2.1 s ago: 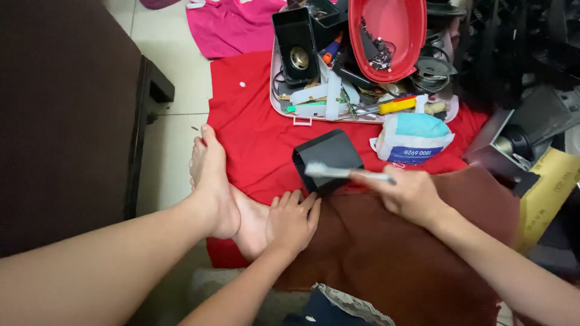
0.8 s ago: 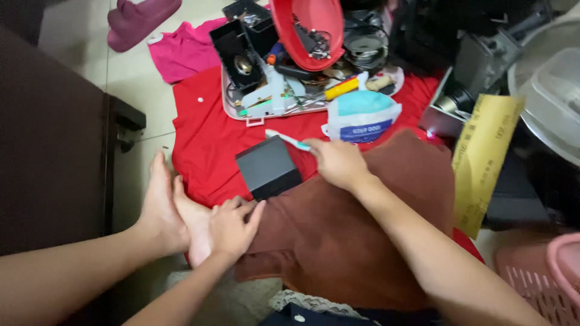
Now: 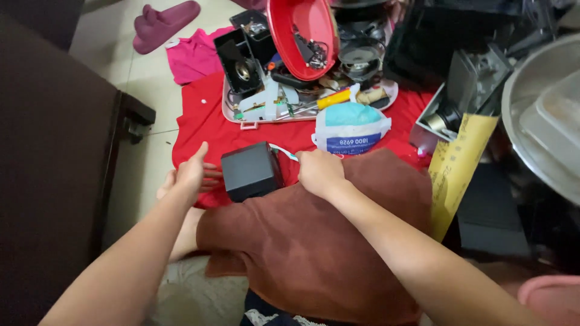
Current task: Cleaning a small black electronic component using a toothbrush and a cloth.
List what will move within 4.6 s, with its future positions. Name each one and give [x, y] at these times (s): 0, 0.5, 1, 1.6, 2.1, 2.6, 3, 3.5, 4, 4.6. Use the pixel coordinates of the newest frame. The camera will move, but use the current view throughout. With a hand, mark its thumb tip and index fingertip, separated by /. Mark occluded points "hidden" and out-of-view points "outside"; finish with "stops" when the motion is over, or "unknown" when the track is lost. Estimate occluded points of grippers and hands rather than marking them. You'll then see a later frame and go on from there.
small black speaker housing: [251, 171] [245, 173] [238, 166] [227, 176] [184, 171] [212, 168] [216, 166] [221, 167] stops
white and teal toothbrush: [295, 158] [289, 159] [284, 143] [286, 170] [289, 139] [238, 169] [234, 174] [236, 174] [253, 173] [234, 180]
left hand: [205, 141]/[214, 167] [211, 146]/[221, 159] [203, 152]/[209, 161] [203, 165]/[214, 169] [181, 149]/[187, 158] [212, 161]/[236, 164] [197, 177]/[226, 175] [219, 179]/[230, 181] [223, 179]/[232, 179] [226, 180]/[233, 179]
right hand: [303, 167]/[299, 165] [294, 162]/[289, 159] [302, 158]/[306, 156] [300, 182]/[318, 167] [293, 166]/[297, 169] [234, 187]/[246, 159] [245, 186]/[236, 174] [240, 182]/[236, 171] [253, 179]/[260, 173] [244, 186]/[233, 173]

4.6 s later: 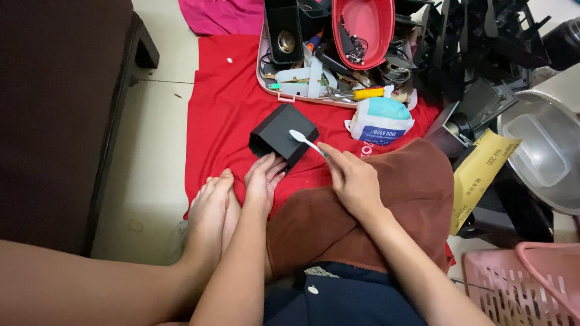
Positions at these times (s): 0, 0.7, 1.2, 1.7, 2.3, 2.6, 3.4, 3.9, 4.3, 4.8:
small black speaker housing: [283, 136] [284, 137] [283, 135] [284, 136] [285, 136] [286, 139] [268, 139] [273, 140] [283, 140] [285, 141]
white and teal toothbrush: [322, 151] [321, 151] [329, 146] [324, 153] [338, 151] [324, 153] [330, 155] [332, 155] [339, 144] [332, 147]
left hand: [275, 152]/[273, 153] [276, 154]/[274, 153] [276, 154]/[274, 153] [276, 155]/[274, 154] [250, 130]/[270, 129] [250, 129]/[271, 129] [294, 113]/[289, 132] [289, 131]/[287, 151] [289, 139]/[286, 159] [291, 135]/[287, 148]
right hand: [332, 159]/[322, 144] [329, 162]/[319, 150] [335, 156]/[325, 142] [326, 160]/[322, 150] [335, 155]/[333, 148] [325, 159]/[320, 151] [328, 159]/[325, 150] [331, 158]/[329, 152] [339, 148]/[336, 137] [334, 153]/[328, 138]

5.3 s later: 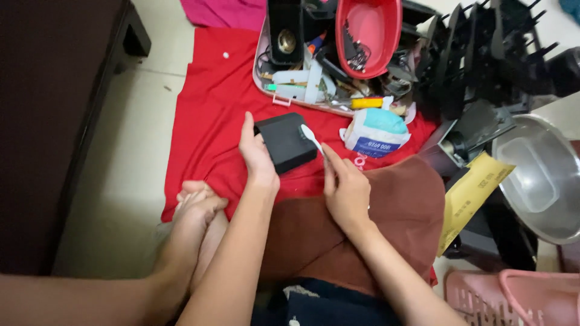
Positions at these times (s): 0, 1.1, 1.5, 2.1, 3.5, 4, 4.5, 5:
small black speaker housing: [285, 142] [277, 128] [279, 125] [272, 117] [277, 112] [262, 126] [261, 132] [262, 133]
left hand: [247, 110]/[278, 123] [287, 131]/[288, 153] [304, 145]/[298, 142] [288, 147]/[288, 133] [285, 140]/[287, 118] [276, 165]/[267, 154] [276, 171]/[261, 158] [277, 173]/[264, 158]
right hand: [327, 164]/[320, 147] [333, 160]/[333, 145] [330, 161]/[326, 149] [333, 157]/[330, 143] [325, 158]/[325, 141] [333, 160]/[333, 159] [322, 159]/[324, 155] [319, 163]/[319, 158]

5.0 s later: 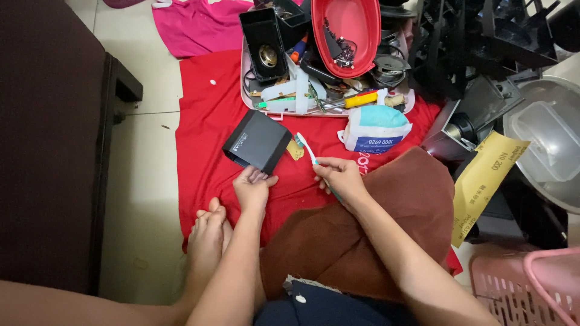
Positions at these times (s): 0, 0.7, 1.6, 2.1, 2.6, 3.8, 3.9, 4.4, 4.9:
small black speaker housing: [256, 143] [252, 134] [261, 144] [271, 149] [274, 145] [266, 148] [266, 149] [271, 148] [262, 147]
white and teal toothbrush: [315, 163] [323, 151] [305, 161] [305, 169] [309, 162] [304, 157] [304, 158] [306, 160] [307, 172]
left hand: [279, 180]/[263, 167] [281, 168]/[262, 149] [287, 176]/[275, 155] [297, 181]/[288, 159] [289, 183]/[284, 161] [292, 180]/[269, 164] [290, 179]/[268, 164] [296, 181]/[273, 163] [280, 175]/[266, 164]
right hand: [315, 167]/[315, 161] [323, 153]/[325, 146] [308, 174]/[307, 160] [310, 182]/[303, 165] [314, 175]/[307, 157] [309, 170]/[301, 149] [308, 170]/[300, 148] [310, 172]/[302, 150] [313, 187]/[308, 160]

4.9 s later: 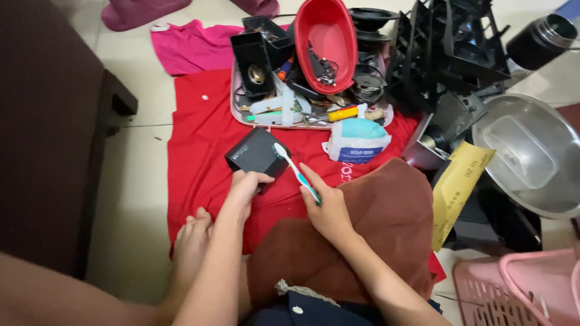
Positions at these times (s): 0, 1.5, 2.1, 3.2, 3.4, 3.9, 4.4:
small black speaker housing: [257, 155] [268, 156] [269, 163] stops
white and teal toothbrush: [299, 175] [300, 149] [315, 172] [300, 155] [306, 167] [304, 171] [309, 182]
left hand: [274, 180]/[261, 171] [285, 143]/[282, 161] [301, 181]/[270, 178] [296, 187]/[276, 185] stops
right hand: [304, 189]/[299, 164] [304, 162]/[296, 142] [320, 184]/[311, 167] [306, 170]/[296, 151] [310, 172]/[304, 159] [301, 168]/[298, 156] [301, 173]/[296, 162]

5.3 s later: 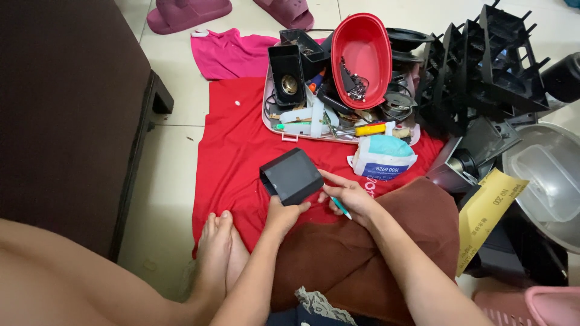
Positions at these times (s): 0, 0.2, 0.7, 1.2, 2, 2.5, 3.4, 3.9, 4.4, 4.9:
small black speaker housing: [291, 176] [291, 175] [290, 173] [283, 177] [279, 169] [282, 149] [290, 145] [299, 150] [319, 164] [313, 164]
white and teal toothbrush: [330, 195] [330, 194] [326, 184] [323, 187] [322, 179] [343, 163] [336, 164] [344, 163] [363, 169] [329, 179]
left hand: [316, 199]/[293, 195] [316, 199]/[293, 195] [318, 197]/[293, 189] [267, 154]/[266, 162] [269, 140]/[266, 150] [289, 149]/[284, 146] [298, 133]/[304, 143] [312, 141]/[307, 156] [313, 177]/[310, 174] [313, 174]/[303, 181]
right hand: [325, 187]/[321, 170] [326, 186]/[321, 170] [327, 181]/[320, 167] [323, 183]/[317, 170] [321, 180]/[318, 163] [347, 171]/[345, 151] [338, 184]/[333, 156] [344, 182]/[341, 155] [365, 186]/[367, 175] [340, 195]/[335, 184]

